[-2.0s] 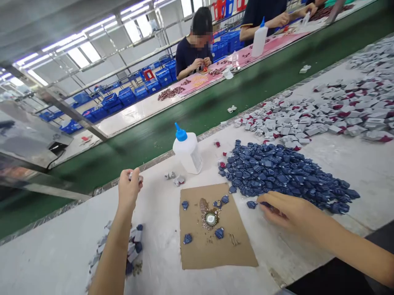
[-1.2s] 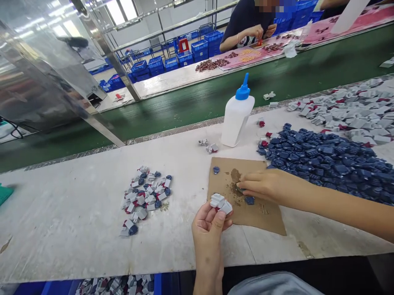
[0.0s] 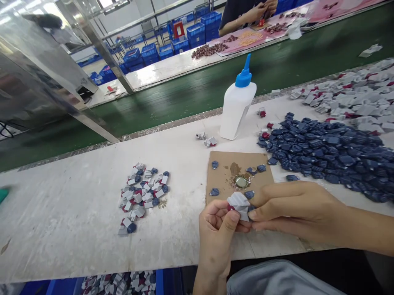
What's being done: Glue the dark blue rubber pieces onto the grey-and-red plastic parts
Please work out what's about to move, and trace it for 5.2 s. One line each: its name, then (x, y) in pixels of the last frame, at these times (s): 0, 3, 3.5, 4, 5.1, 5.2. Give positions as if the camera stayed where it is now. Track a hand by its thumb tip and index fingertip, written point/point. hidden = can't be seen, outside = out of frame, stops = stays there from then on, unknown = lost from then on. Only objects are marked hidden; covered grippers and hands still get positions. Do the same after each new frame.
grey-and-red plastic part: (239, 206) (173, 193) stops
dark blue rubber piece: (251, 211) hidden (179, 194) stops
grey-and-red plastic part: hidden (202, 178) (207, 193) (208, 194) (212, 202) (217, 205)
dark blue rubber piece: hidden hidden (270, 183) hidden (240, 181) (240, 181)
left hand: (236, 209)/(235, 207) (213, 186)/(202, 172) (211, 196)/(203, 187) (211, 195)/(204, 188) (222, 202)/(213, 197) (228, 204)/(217, 200)
right hand: (258, 224)/(254, 225) (293, 187)/(285, 190) (273, 187)/(259, 183) (268, 189)/(260, 190) (241, 183)/(242, 185) (239, 183)/(241, 182)

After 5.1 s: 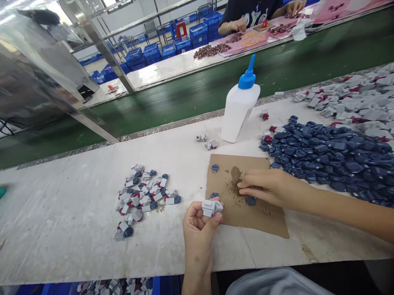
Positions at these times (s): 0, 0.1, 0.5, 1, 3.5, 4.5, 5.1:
grey-and-red plastic part: (211, 207) (217, 211) (229, 212) (230, 208) (184, 183) stops
dark blue rubber piece: (241, 186) (241, 187) (239, 199) (238, 205) (186, 188) stops
grey-and-red plastic part: hidden hidden hidden hidden (176, 232) (203, 207) (260, 207)
dark blue rubber piece: hidden hidden hidden hidden (273, 174) hidden (270, 204)
left hand: (222, 209)/(213, 203) (228, 213)/(217, 207) (245, 218)/(230, 211) (244, 213)/(233, 212) (172, 225)/(171, 213) (212, 207)/(202, 204) (272, 215)/(254, 205)
right hand: (242, 189)/(243, 191) (240, 190)/(242, 188) (239, 201)/(240, 198) (240, 203)/(246, 212) (289, 179)/(268, 172) unknown

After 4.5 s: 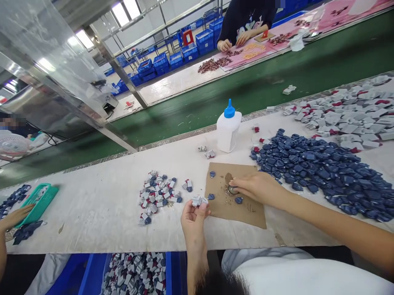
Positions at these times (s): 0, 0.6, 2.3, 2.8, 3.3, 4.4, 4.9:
grey-and-red plastic part: (198, 201) (228, 200) hidden hidden hidden (193, 202) (193, 202)
dark blue rubber piece: hidden (243, 200) hidden hidden hidden (190, 209) (190, 209)
grey-and-red plastic part: (289, 89) (289, 89) (289, 89) (289, 89) (222, 87) (207, 206) (228, 206)
dark blue rubber piece: hidden hidden hidden hidden (290, 180) (231, 188) (240, 194)
left hand: (205, 201)/(200, 200) (236, 205)/(230, 200) (238, 101)/(237, 97) (227, 105)/(227, 98) (209, 112)/(208, 110) (212, 209)/(204, 202) (236, 209)/(227, 202)

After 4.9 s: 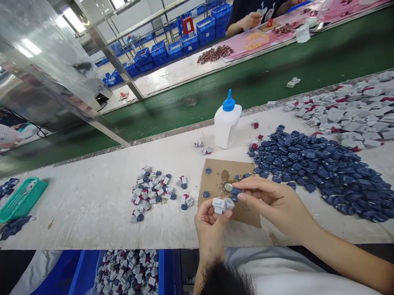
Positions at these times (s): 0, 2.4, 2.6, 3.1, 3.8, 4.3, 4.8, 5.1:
grey-and-red plastic part: (293, 82) (218, 95) (182, 112) (206, 198) (202, 202) (205, 202) (213, 203) (220, 206)
dark blue rubber piece: hidden hidden hidden hidden (237, 188) (230, 184) (229, 187) (235, 191)
left hand: (230, 209)/(221, 200) (224, 91)/(222, 88) (186, 110)/(185, 111) (200, 196)/(198, 194) (208, 204)/(200, 198) (211, 203)/(207, 199) (220, 204)/(215, 201) (229, 208)/(221, 203)
right hand: (238, 195)/(231, 188) (289, 193)/(285, 182) (291, 178)/(286, 174) (283, 180)/(283, 183) (235, 191)/(235, 192) (228, 181)/(231, 183) (228, 183)/(234, 186) (233, 187)/(241, 192)

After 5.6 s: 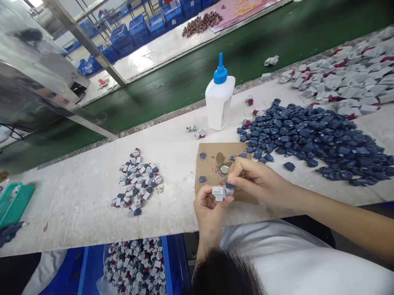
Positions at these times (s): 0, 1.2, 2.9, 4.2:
grey-and-red plastic part: (221, 193) (233, 203) (216, 203) (242, 223)
dark blue rubber piece: (230, 185) (246, 191) (273, 178) (253, 212)
left hand: (232, 195)/(222, 192) (251, 204)/(237, 195) (214, 204)/(208, 203) (244, 227)/(247, 213)
right hand: (227, 178)/(237, 183) (249, 189)/(265, 201) (288, 180)/(272, 175) (257, 214)/(271, 220)

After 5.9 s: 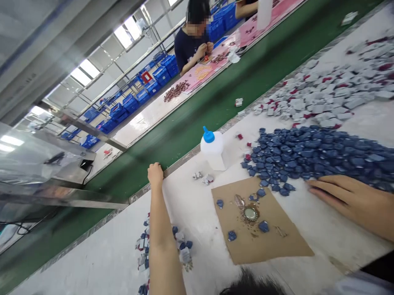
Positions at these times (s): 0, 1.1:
grey-and-red plastic part: (156, 165) (258, 275)
left hand: (163, 161)/(159, 160) (259, 273)/(247, 254)
right hand: (328, 196)/(307, 191) (258, 218)/(252, 216)

